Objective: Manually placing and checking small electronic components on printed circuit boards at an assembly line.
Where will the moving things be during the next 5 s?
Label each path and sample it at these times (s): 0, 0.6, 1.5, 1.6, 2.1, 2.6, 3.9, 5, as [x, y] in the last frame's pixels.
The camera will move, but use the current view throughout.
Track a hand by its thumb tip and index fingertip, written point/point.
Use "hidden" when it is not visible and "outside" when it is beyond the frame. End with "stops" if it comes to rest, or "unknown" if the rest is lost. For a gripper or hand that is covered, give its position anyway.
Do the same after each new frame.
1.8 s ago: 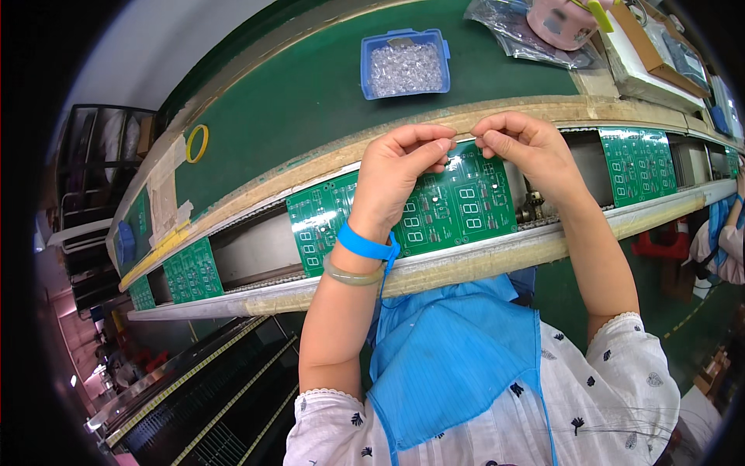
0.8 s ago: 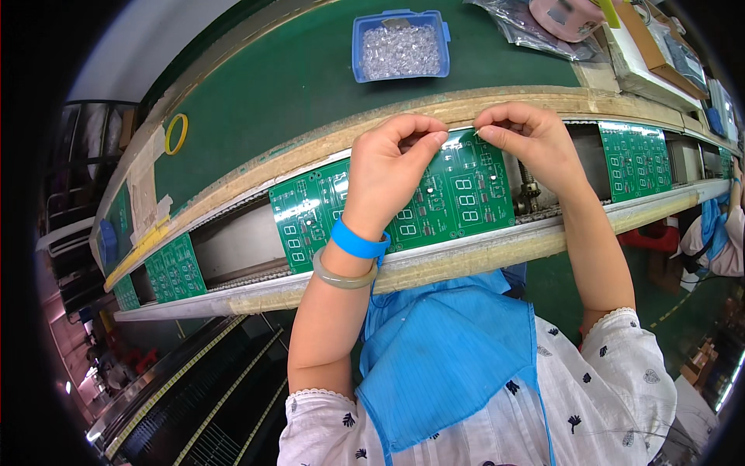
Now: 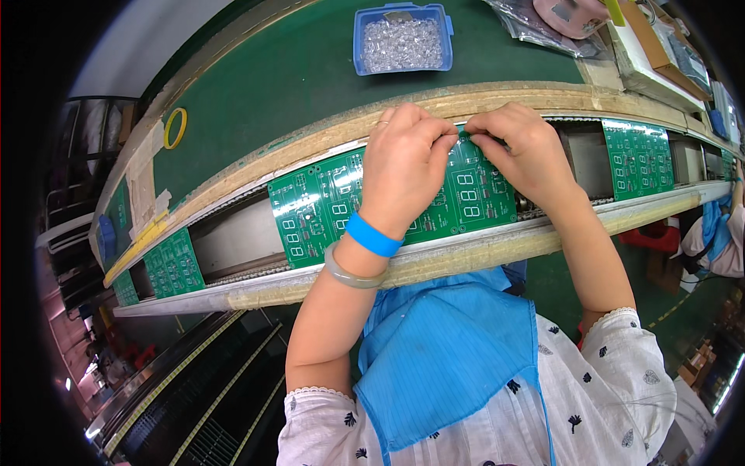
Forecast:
left hand: [450, 137]/[449, 131] [453, 137]/[453, 133] [453, 136]/[452, 132] [455, 137]/[452, 132] [458, 140]/[455, 132] [455, 138]/[451, 136] [389, 45]/[391, 41] [434, 130]/[434, 120]
right hand: [480, 138]/[474, 128] [479, 135]/[473, 124] [476, 139]/[470, 121] [475, 137]/[469, 121] [477, 135]/[468, 119] [477, 135]/[471, 119] [421, 42]/[423, 43] [468, 122]/[457, 110]

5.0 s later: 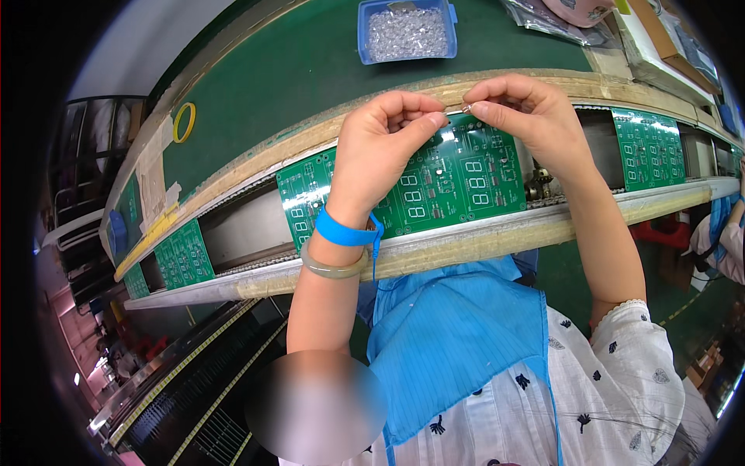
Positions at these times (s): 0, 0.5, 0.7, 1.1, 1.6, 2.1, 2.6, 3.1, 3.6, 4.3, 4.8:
small clear LED: [466, 108] [463, 119] [461, 119] [460, 122] [459, 123] [461, 122] [460, 121] [460, 121] hidden hidden hidden
small clear LED: [447, 116] [440, 119] [439, 121] [442, 122] [443, 123] [451, 127] [450, 127] [453, 127] [457, 126] stops
left hand: [441, 117]/[441, 107] [434, 121]/[436, 112] [437, 125]/[437, 114] [437, 128]/[438, 112] [438, 131]/[441, 115] [444, 133]/[445, 123] [444, 130]/[446, 116] [446, 130]/[448, 116] [449, 129]/[448, 119] [452, 128]/[452, 120] [454, 131]/[454, 123]
right hand: [475, 109]/[464, 97] [476, 126]/[467, 111] [476, 126]/[463, 110] [476, 129]/[461, 115] [474, 129]/[461, 116] [473, 127]/[457, 111] [471, 127]/[458, 112] [472, 126]/[456, 104] [476, 126]/[458, 102] [474, 125]/[464, 108] [476, 126]/[465, 106]

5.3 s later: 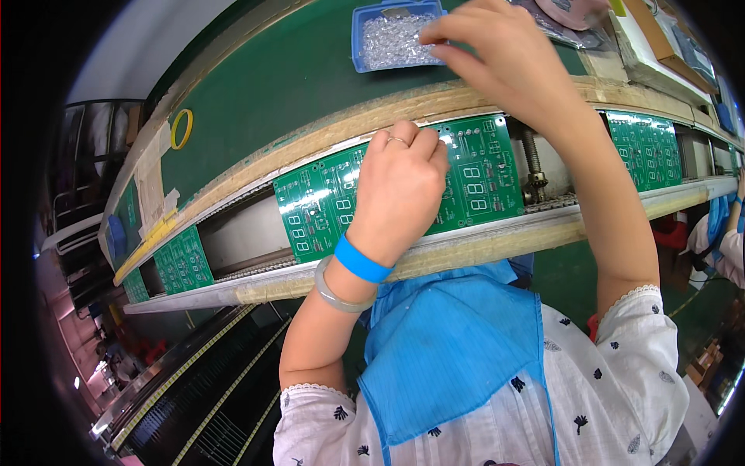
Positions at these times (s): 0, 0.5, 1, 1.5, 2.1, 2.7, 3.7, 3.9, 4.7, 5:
small clear LED: hidden hidden [413, 27] [430, 114] [428, 118] [423, 127] [423, 133] [422, 133] [420, 137] [418, 137]
small clear LED: hidden hidden hidden hidden [408, 23] [393, 114] [389, 119] [394, 119] [395, 122] [406, 128]
left hand: [435, 169]/[437, 153] [374, 38]/[378, 34] [397, 35]/[396, 33] [405, 27]/[403, 25] [403, 31]/[401, 28] [382, 113]/[388, 105] [385, 122]/[383, 120] [387, 124]/[383, 122] [389, 125]/[382, 119] [401, 133]/[394, 131]
right hand: [438, 42]/[432, 25] [415, 35]/[417, 39] [426, 31]/[420, 18] [437, 116]/[427, 105] [435, 121]/[430, 111] [430, 131]/[431, 120] [431, 134]/[435, 125] [431, 133]/[435, 124] [430, 139]/[434, 131] [428, 138]/[434, 130]

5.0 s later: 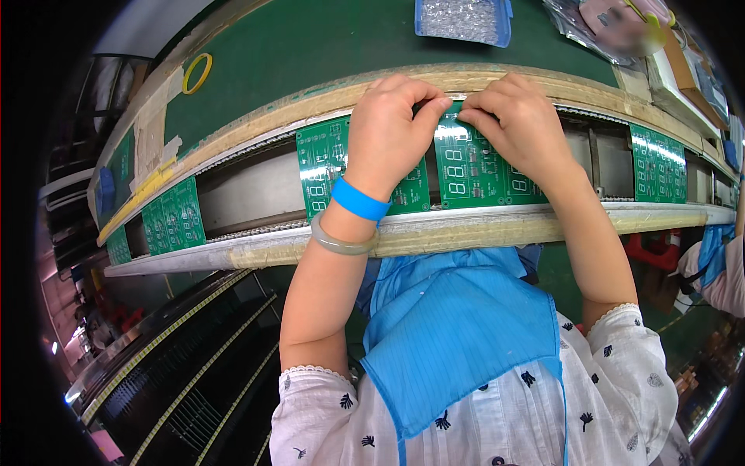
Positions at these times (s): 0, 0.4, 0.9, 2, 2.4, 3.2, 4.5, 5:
small clear LED: [451, 100] [450, 102] [446, 101] [452, 112] [456, 115] hidden hidden hidden
small clear LED: hidden hidden hidden hidden hidden hidden [471, 59] [463, 74]
small clear LED: hidden hidden hidden hidden hidden hidden [435, 59] [428, 83]
left hand: [445, 104]/[437, 101] [444, 102]/[434, 97] [440, 104]/[433, 101] [445, 112]/[438, 109] [452, 112]/[442, 109] [446, 57]/[443, 52] [426, 59]/[431, 49] [417, 84]/[419, 75]
right hand: [470, 114]/[476, 108] [464, 118]/[472, 112] [468, 117]/[467, 110] [473, 115]/[473, 104] [474, 114]/[474, 104] [476, 18]/[478, 20] [482, 60]/[466, 47] [471, 71]/[458, 60]

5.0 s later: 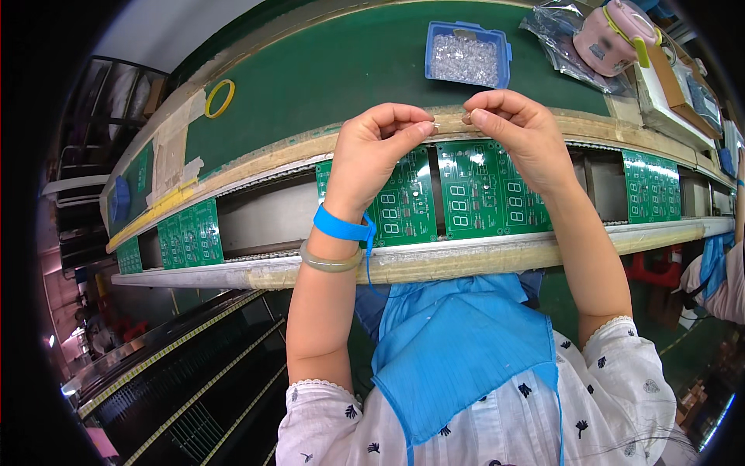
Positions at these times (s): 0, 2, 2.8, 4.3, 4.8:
small clear LED: [467, 116] [451, 151] [450, 154] hidden hidden
right hand: [473, 114]/[462, 104] [461, 154]/[462, 151] [458, 155]/[462, 149] [468, 151]/[473, 146] [470, 140]/[477, 137]

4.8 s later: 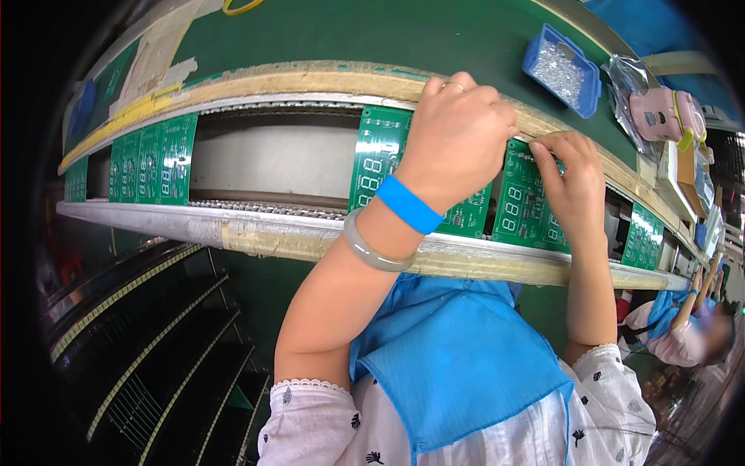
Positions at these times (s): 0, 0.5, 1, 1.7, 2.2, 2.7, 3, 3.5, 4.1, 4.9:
left hand: [509, 128]/[502, 126] [508, 145]/[502, 143] [496, 145]/[492, 145] [498, 146]/[493, 143] [498, 147]/[492, 144] [496, 143]/[492, 139] [499, 149]/[496, 144] [482, 133]/[474, 128] [476, 134]/[469, 130] [372, 123]/[358, 117]
right hand: [535, 147]/[540, 146] [550, 141]/[552, 141] [548, 145]/[546, 144] stops

